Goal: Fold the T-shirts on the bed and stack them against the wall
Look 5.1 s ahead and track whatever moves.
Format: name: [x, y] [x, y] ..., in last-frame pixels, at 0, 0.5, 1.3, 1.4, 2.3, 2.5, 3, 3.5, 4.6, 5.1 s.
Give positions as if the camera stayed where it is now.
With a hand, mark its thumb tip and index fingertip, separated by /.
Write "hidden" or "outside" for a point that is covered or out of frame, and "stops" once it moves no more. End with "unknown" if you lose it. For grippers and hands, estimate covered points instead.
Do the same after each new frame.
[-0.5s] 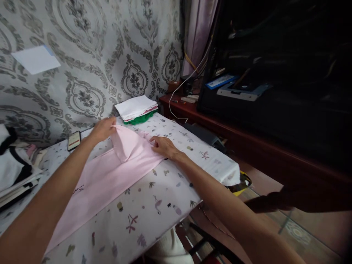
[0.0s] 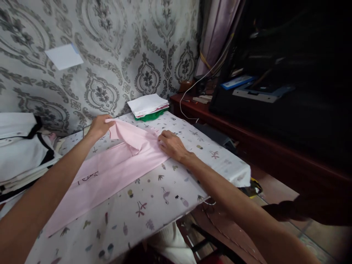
right hand: [161, 144]/[157, 143] [145, 157]/[140, 153] [150, 151]/[148, 152] [153, 149]/[151, 150] [158, 146]/[153, 147] [159, 145]/[155, 144] stops

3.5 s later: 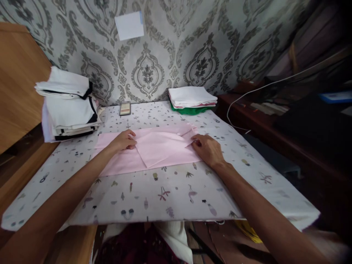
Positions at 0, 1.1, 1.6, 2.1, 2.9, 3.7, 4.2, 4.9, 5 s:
left hand: [136, 144]/[135, 137] [143, 162]/[142, 167] [143, 166]/[142, 167] [138, 165]/[138, 170] [165, 151]/[166, 139] [185, 152]/[185, 138] [163, 156]/[164, 141] [127, 158]/[131, 145] [115, 149]/[118, 140]
right hand: [195, 143]/[191, 139] [195, 143]/[191, 141] [194, 143]/[191, 141] [195, 144]/[191, 141] [203, 142]/[196, 141] [186, 147]/[184, 137] [211, 146]/[206, 135] [148, 166]/[142, 158] [125, 175]/[121, 169]

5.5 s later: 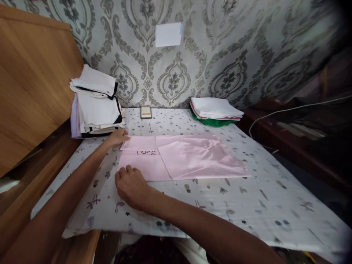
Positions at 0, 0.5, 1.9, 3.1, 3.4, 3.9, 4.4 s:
pink T-shirt: [179, 157] [182, 156] [199, 156] [199, 156] [195, 158] stops
left hand: [129, 138]/[126, 136] [133, 131]/[133, 128] [183, 138]/[180, 138] [163, 180]/[168, 182] [161, 138]/[162, 135] [162, 132]/[160, 135] [161, 134]/[161, 132]
right hand: [121, 184]/[119, 179] [139, 169]/[134, 167] [194, 168]/[185, 159] [175, 151]/[174, 143] [180, 136]/[180, 136] [183, 133]/[181, 132] [183, 134]/[180, 129]

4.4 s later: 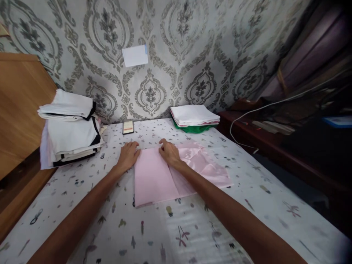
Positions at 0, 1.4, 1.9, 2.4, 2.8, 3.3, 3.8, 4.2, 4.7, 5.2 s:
pink T-shirt: [175, 173] [176, 174] [176, 175] [183, 171] [199, 169] [206, 164] [205, 166] [197, 168] [203, 165] [205, 166]
left hand: [139, 150]/[140, 147] [168, 172]/[165, 158] [145, 183]/[144, 168] [157, 160]/[151, 157] [197, 160]/[193, 148] [219, 157]/[211, 145] [215, 163]/[212, 156] [188, 144]/[184, 139] [213, 181]/[207, 165] [197, 171]/[188, 165]
right hand: [162, 147]/[159, 142] [169, 154]/[162, 152] [159, 165]/[151, 161] [167, 147]/[159, 146] [206, 145]/[182, 146] [228, 139]/[200, 141] [204, 147]/[197, 144] [197, 152]/[193, 146] [201, 150]/[194, 145] [196, 147]/[194, 137]

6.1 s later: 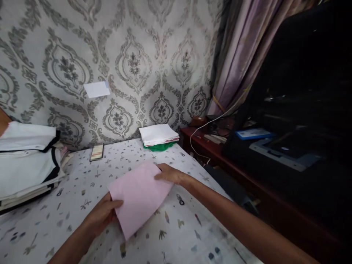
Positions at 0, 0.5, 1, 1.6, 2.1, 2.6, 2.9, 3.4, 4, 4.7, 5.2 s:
pink T-shirt: [141, 195] [159, 127] [158, 131] stops
white T-shirt with plaid letters: [27, 136] [27, 136] [27, 136] [27, 136] [23, 136] [25, 136] outside [102, 196] stops
left hand: [127, 197]/[124, 187] [147, 130]/[144, 122] [146, 136]/[141, 129] [89, 188]/[94, 179] [10, 150]/[20, 147] [0, 140]/[6, 142] [8, 129]/[19, 126] [85, 168]/[89, 167] [103, 156]/[91, 148] [94, 159]/[91, 154] [93, 160]/[86, 154]
right hand: [155, 178]/[153, 175] [172, 124]/[172, 121] [155, 134]/[155, 130] [140, 164]/[136, 163] [118, 213]/[112, 206] [118, 212]/[112, 206] [116, 208]/[115, 199] [117, 193]/[118, 189] [122, 194]/[120, 190] [124, 198]/[124, 188] unknown

